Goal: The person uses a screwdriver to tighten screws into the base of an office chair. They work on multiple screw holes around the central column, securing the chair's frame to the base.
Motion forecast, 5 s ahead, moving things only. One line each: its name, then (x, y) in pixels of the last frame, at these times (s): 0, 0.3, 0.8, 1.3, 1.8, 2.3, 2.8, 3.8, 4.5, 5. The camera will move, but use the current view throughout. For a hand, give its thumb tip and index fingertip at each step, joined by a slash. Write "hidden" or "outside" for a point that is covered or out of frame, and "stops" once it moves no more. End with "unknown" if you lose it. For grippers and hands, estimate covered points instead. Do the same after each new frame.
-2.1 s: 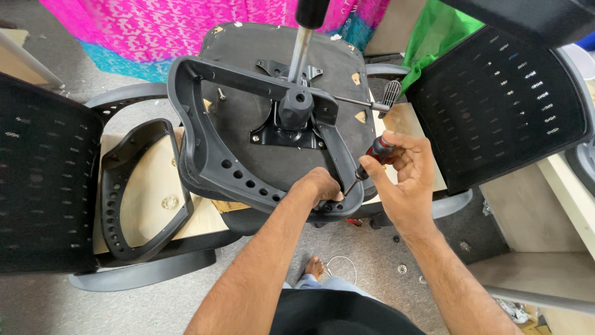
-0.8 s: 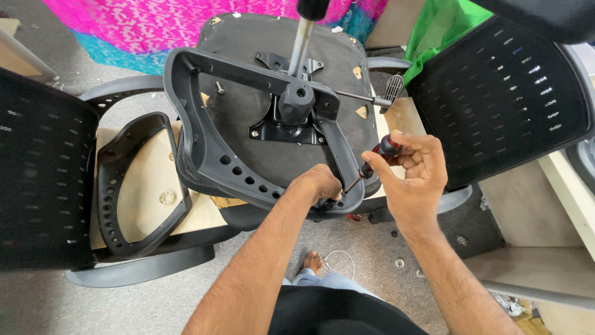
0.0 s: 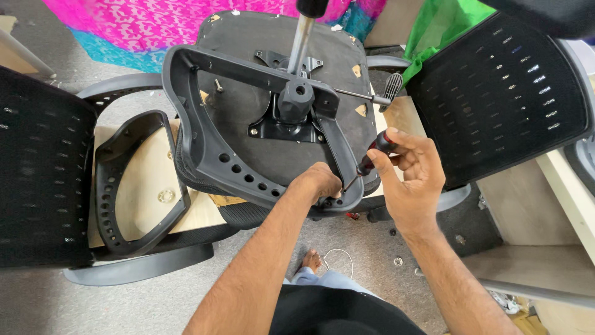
red and black screwdriver: (375, 154) (374, 153) (372, 152) (378, 155) (374, 153) (380, 152) (375, 153) (379, 155) (384, 159) (387, 157)
right hand: (373, 156)/(391, 135) (365, 155)/(389, 136) (357, 150)/(388, 134) (386, 158)/(400, 136) (366, 158)/(391, 138) (380, 159)/(402, 134) (368, 163)/(392, 138) (380, 166)/(399, 142) (371, 163)/(408, 145) (385, 161)/(411, 144)

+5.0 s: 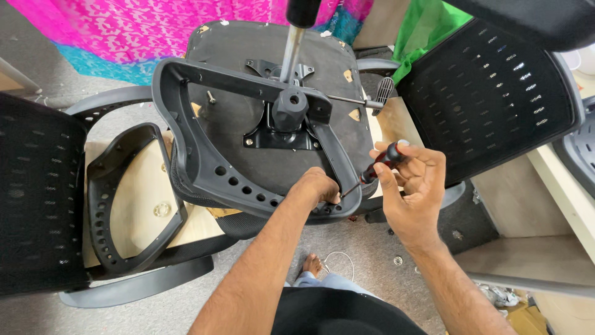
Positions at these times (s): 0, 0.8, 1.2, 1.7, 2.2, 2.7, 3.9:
red and black screwdriver: (381, 163) (376, 160) (375, 161) stops
right hand: (380, 167)/(404, 149) (372, 170)/(390, 146) (364, 170)/(390, 148) (380, 168)/(391, 147) (362, 170)/(376, 147) (365, 167)/(386, 147) (367, 165)/(384, 143)

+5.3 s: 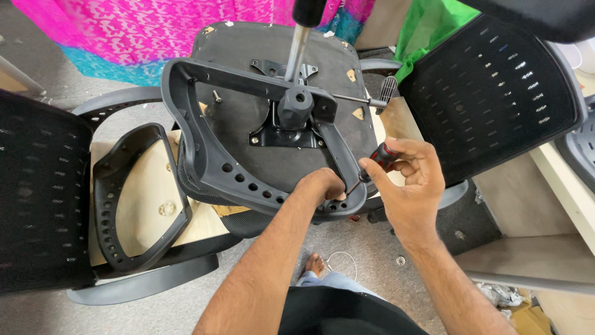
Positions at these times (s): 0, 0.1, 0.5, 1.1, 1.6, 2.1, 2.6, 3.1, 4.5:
right hand: (365, 165)/(389, 144) (370, 165)/(392, 143) (381, 162)/(398, 138) (380, 161)/(398, 139) (377, 156)/(401, 137) (367, 165)/(401, 143) (385, 156)/(407, 137) (378, 161)/(397, 134) (385, 163)/(402, 143)

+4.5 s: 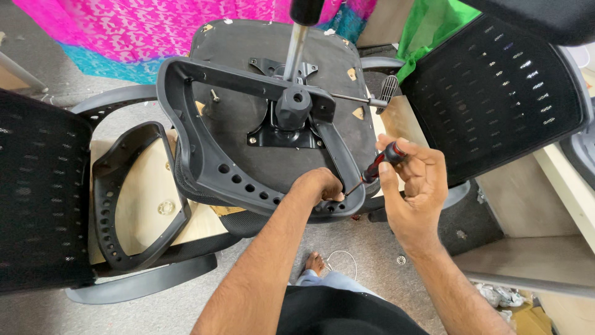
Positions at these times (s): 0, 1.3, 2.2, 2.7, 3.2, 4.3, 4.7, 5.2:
red and black screwdriver: (382, 162) (395, 152) (387, 143) (398, 141) (405, 139) (392, 125) (389, 125) (388, 121)
left hand: (340, 197)/(332, 198) (304, 154)/(307, 151) (303, 159)/(302, 159) (325, 159)/(324, 157) (334, 157)/(336, 156) (316, 125)/(314, 125) stops
right hand: (384, 166)/(401, 146) (387, 157)/(417, 133) (380, 146)/(405, 120) (395, 144)/(424, 119) (399, 141)/(430, 118) (393, 135)/(424, 118) (390, 133)/(421, 116) (389, 130)/(420, 112)

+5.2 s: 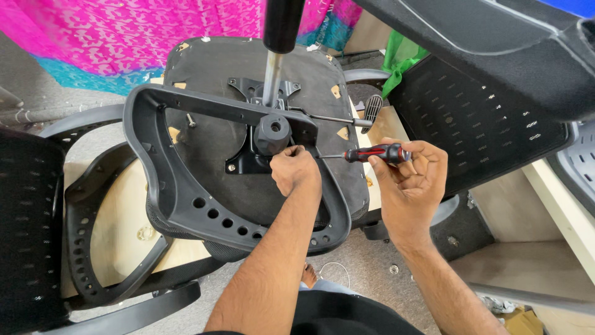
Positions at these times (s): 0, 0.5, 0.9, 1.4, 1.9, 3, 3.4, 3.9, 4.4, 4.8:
red and black screwdriver: (374, 154) (368, 149) (363, 147) (356, 149) (350, 143) (347, 138) (347, 138) stops
right hand: (375, 162)/(407, 145) (369, 159)/(401, 142) (361, 156)/(392, 139) (354, 157)/(381, 140) (347, 153)/(372, 134) (344, 147)/(366, 127) (344, 146)/(365, 126) (346, 144)/(368, 124) (346, 142)/(367, 121) (344, 141)/(364, 121)

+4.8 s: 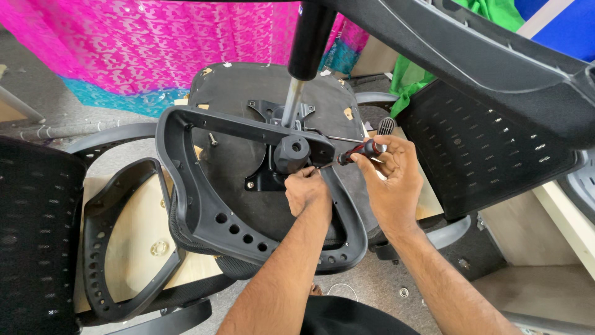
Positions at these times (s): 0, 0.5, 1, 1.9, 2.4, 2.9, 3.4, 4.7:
red and black screwdriver: (361, 152) (360, 147) (362, 146) (350, 142) (352, 138) (356, 132) (357, 129) (354, 124)
left hand: (319, 170)/(314, 168) (320, 171)/(314, 169) (321, 171)/(315, 168) (320, 173)/(314, 170) (350, 174)/(341, 155) (346, 154)/(345, 123) (346, 154)/(353, 111) (351, 150)/(352, 106)
right hand: (357, 159)/(377, 140) (355, 152)/(379, 130) (357, 155)/(381, 131) (358, 143)/(369, 119) (359, 136)/(370, 119) (345, 138)/(364, 124) (345, 138)/(363, 123) (347, 134)/(358, 115)

